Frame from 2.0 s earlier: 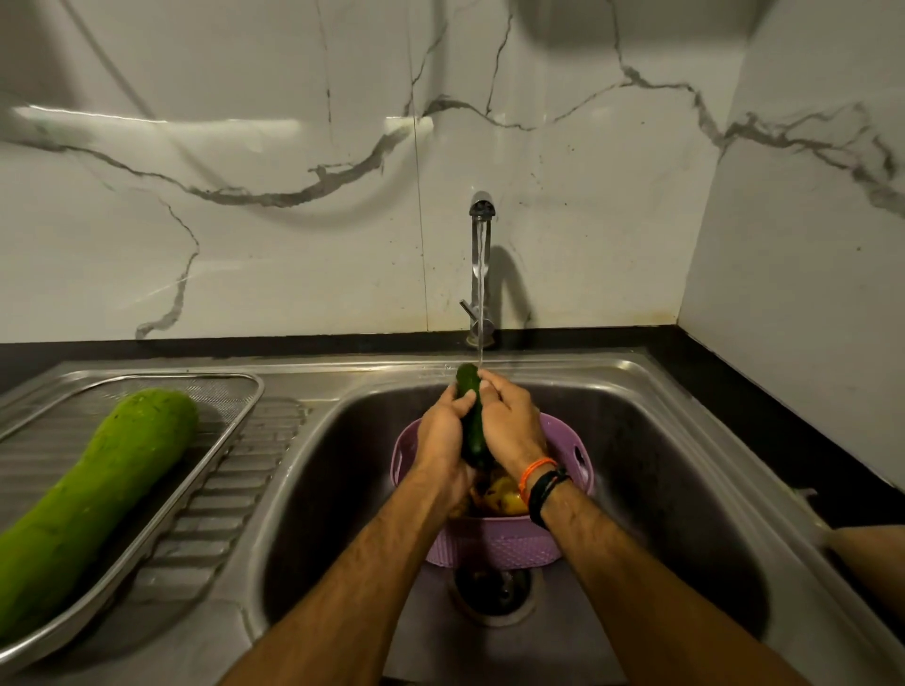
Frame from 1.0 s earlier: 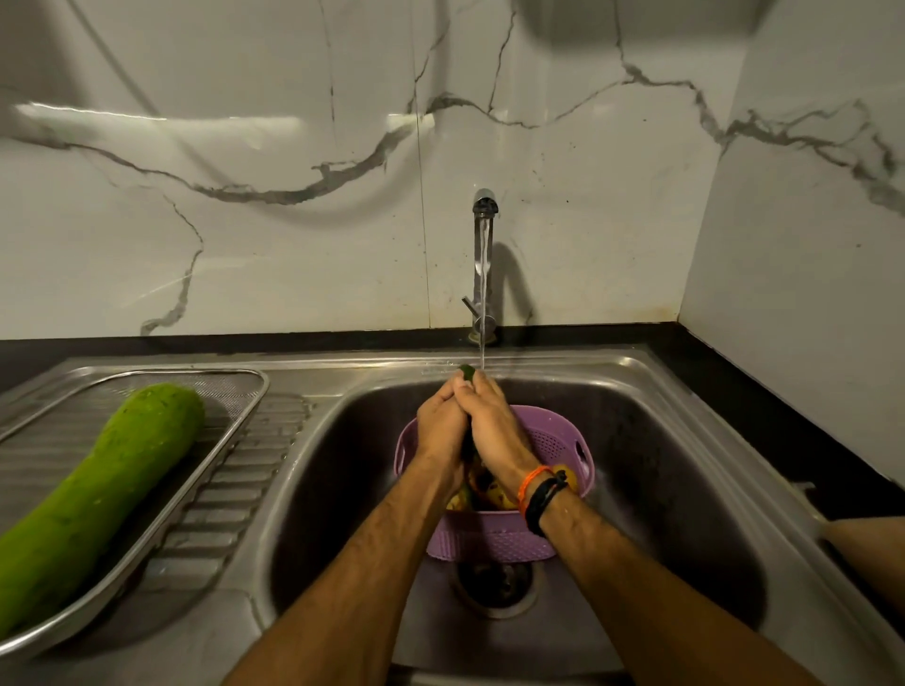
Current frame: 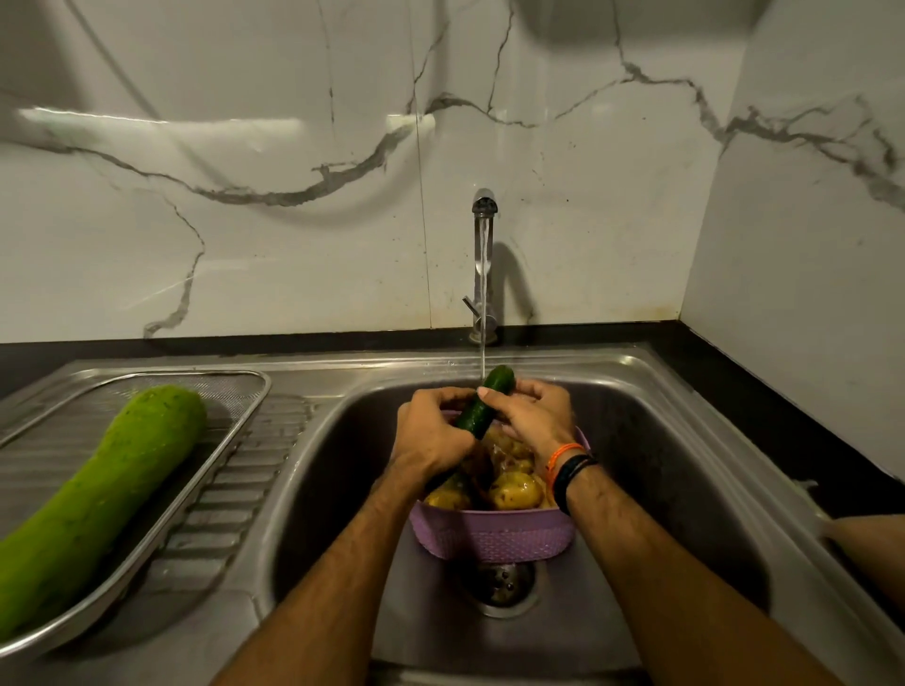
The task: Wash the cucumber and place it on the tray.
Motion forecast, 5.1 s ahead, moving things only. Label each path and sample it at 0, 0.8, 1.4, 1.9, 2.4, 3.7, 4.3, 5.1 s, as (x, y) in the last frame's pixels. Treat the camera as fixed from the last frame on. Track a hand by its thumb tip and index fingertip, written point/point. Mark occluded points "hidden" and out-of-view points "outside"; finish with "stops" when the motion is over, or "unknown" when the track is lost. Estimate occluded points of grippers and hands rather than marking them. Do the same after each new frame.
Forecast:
dark green cucumber: (475, 416) (465, 405) (476, 404) (468, 407) (465, 407) (455, 414) (458, 416) (467, 416)
left hand: (481, 448)/(478, 392) (459, 388)/(406, 367) (428, 383)/(450, 398) (483, 450)/(459, 428) (469, 448)/(445, 420) (466, 441)/(469, 442) (474, 448)/(478, 443) (487, 460)/(488, 449)
right hand: (477, 390)/(495, 385) (503, 401)/(514, 378) (463, 408)/(484, 389) (468, 382)/(471, 390) (485, 342)/(466, 358) (458, 345)/(455, 351) (460, 347)/(454, 351) (476, 342)/(474, 359)

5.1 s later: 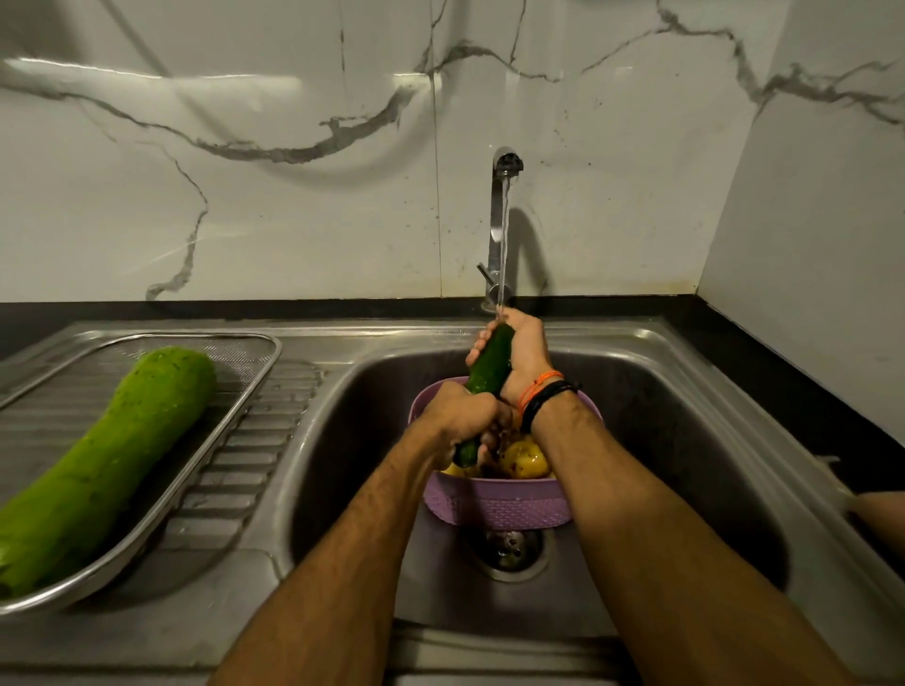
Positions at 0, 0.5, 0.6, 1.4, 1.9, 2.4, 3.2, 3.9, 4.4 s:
left hand: (502, 428)/(503, 418) (499, 419)/(498, 417) (504, 417)/(500, 411) (497, 386)/(482, 384) (486, 373)/(444, 356) (502, 378)/(446, 342) (487, 417)/(468, 394) (487, 410)/(470, 401) (491, 406)/(476, 406)
right hand: (492, 309)/(491, 326) (487, 304)/(489, 320) (480, 303)/(486, 317) (497, 334)/(493, 339) (517, 363)/(516, 365) (471, 364)/(471, 342) (515, 323)/(508, 332) (485, 313)/(475, 327) (474, 314)/(468, 324)

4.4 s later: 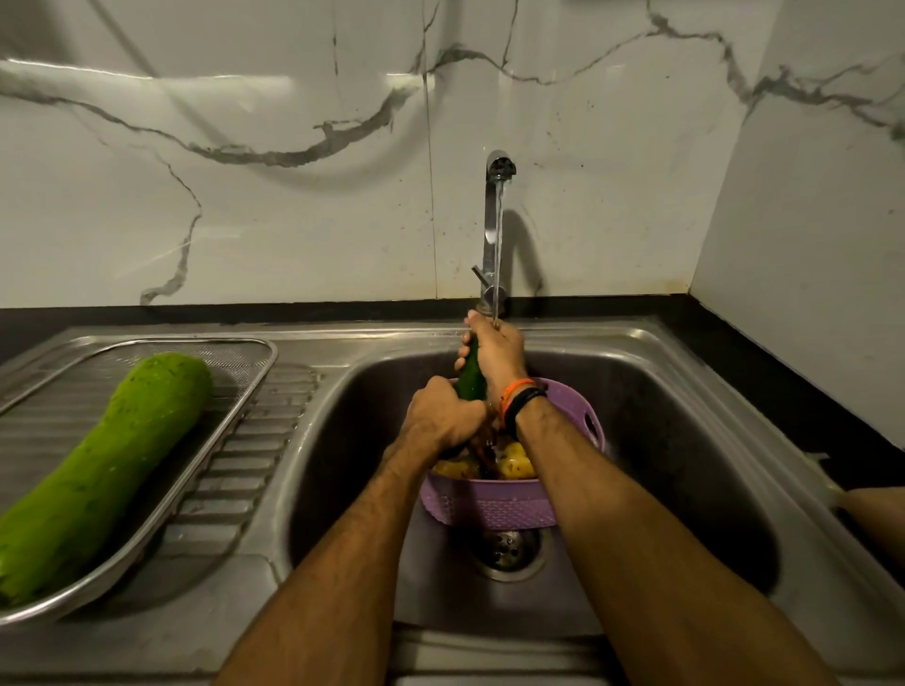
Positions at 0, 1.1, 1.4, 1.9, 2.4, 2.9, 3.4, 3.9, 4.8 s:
left hand: (487, 408)/(472, 407) (491, 414)/(477, 413) (494, 409)/(485, 415) (494, 411)/(490, 416) (502, 410)/(503, 415) (493, 410)/(481, 418) (489, 413)/(485, 418) (487, 427)/(489, 419) (485, 408)/(464, 402)
right hand: (469, 316)/(464, 326) (484, 323)/(474, 331) (468, 316)/(469, 318) (468, 318)/(469, 323) (496, 301)/(480, 320) (476, 316)/(476, 329) (494, 309)/(475, 322) (498, 307)/(477, 329) (471, 336)/(468, 338)

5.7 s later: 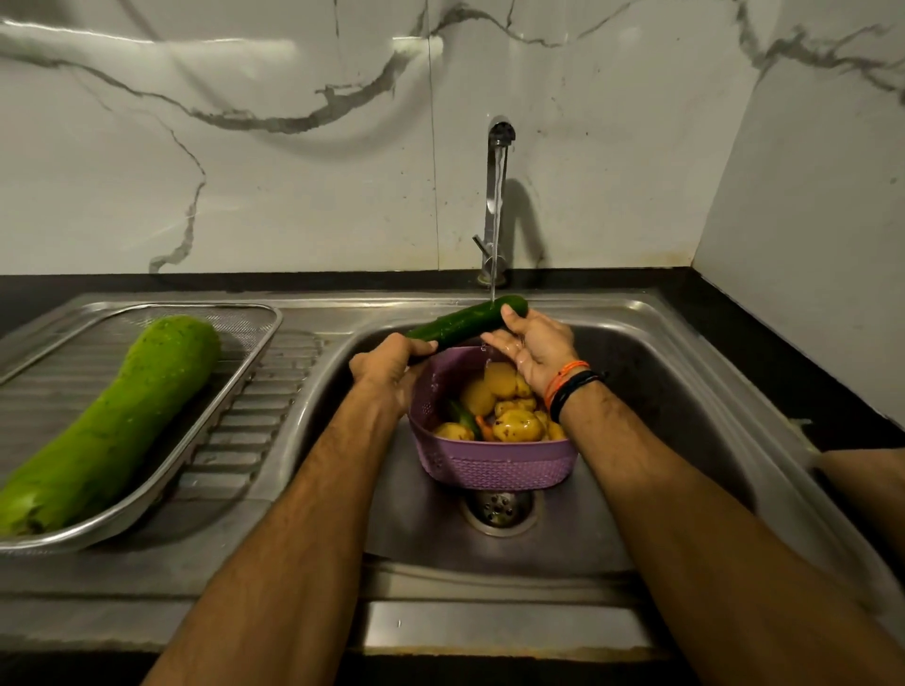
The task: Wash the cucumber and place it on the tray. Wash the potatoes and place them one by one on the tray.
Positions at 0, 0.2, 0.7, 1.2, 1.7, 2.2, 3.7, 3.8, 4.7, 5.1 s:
dark green cucumber: (465, 324) (479, 324) (534, 315) (483, 328) (465, 354) (371, 416) (35, 405) (62, 428) (75, 407) (75, 407)
left hand: (444, 355)/(410, 343) (450, 356)/(425, 349) (486, 364)/(488, 332) (469, 361)/(436, 340) (484, 373)/(467, 318) (397, 412)/(377, 373) (24, 387)/outside (34, 401)/(14, 381) (309, 353)/(300, 315) (451, 410)/(439, 377)
right hand: (496, 317)/(497, 311) (512, 314)/(518, 308) (570, 305)/(580, 308) (513, 316)/(519, 315) (483, 323)/(488, 331) (422, 438)/(427, 425) (84, 410)/(108, 385) (88, 412)/(112, 393) (377, 354)/(369, 342) (514, 399)/(509, 393)

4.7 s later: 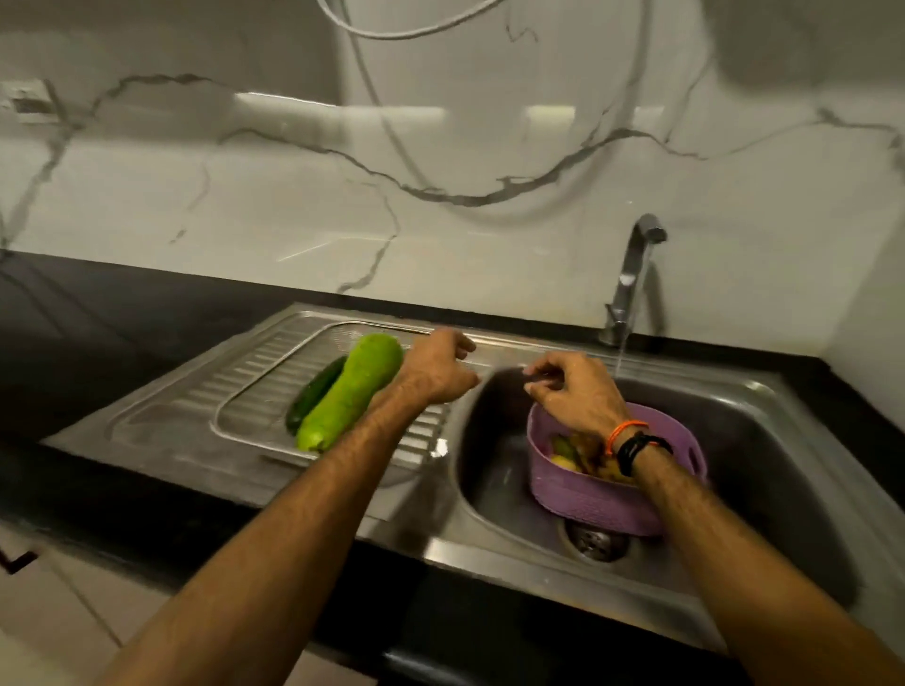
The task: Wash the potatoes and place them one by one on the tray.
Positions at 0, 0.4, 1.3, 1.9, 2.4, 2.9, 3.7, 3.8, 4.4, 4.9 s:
yellow potato: (582, 442) (582, 442) (580, 434) (606, 397) (604, 394) (598, 390) (605, 385) stops
left hand: (480, 377)/(474, 348) (570, 444)/(561, 415) (594, 414)/(573, 414) (598, 386)/(599, 397) (604, 390)/(615, 384) (598, 388)/(607, 375) (605, 390)/(615, 376) (604, 390)/(615, 378) (604, 392)/(619, 382) (600, 388)/(611, 379)
right hand: (529, 387)/(524, 377) (628, 445)/(623, 440) (613, 459)/(614, 446) (592, 404)/(617, 375) (602, 412)/(612, 365) (596, 408)/(608, 362) (602, 404)/(611, 364) (600, 406)/(611, 361) (599, 407)/(612, 364) (602, 399)/(618, 362)

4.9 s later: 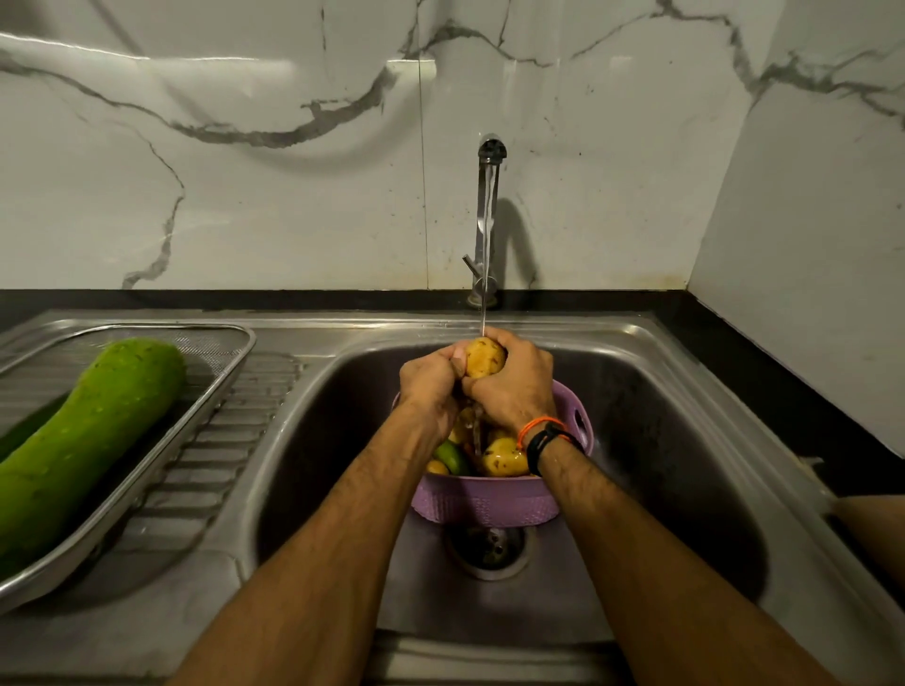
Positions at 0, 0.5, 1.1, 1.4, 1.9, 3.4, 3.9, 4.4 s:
right hand: (469, 378)/(484, 327) (475, 392)/(474, 338) (482, 382)/(475, 339) (473, 376)/(478, 325) (471, 367)/(476, 330) (479, 373)/(483, 338) (475, 371)/(466, 337) (472, 374)/(469, 334)

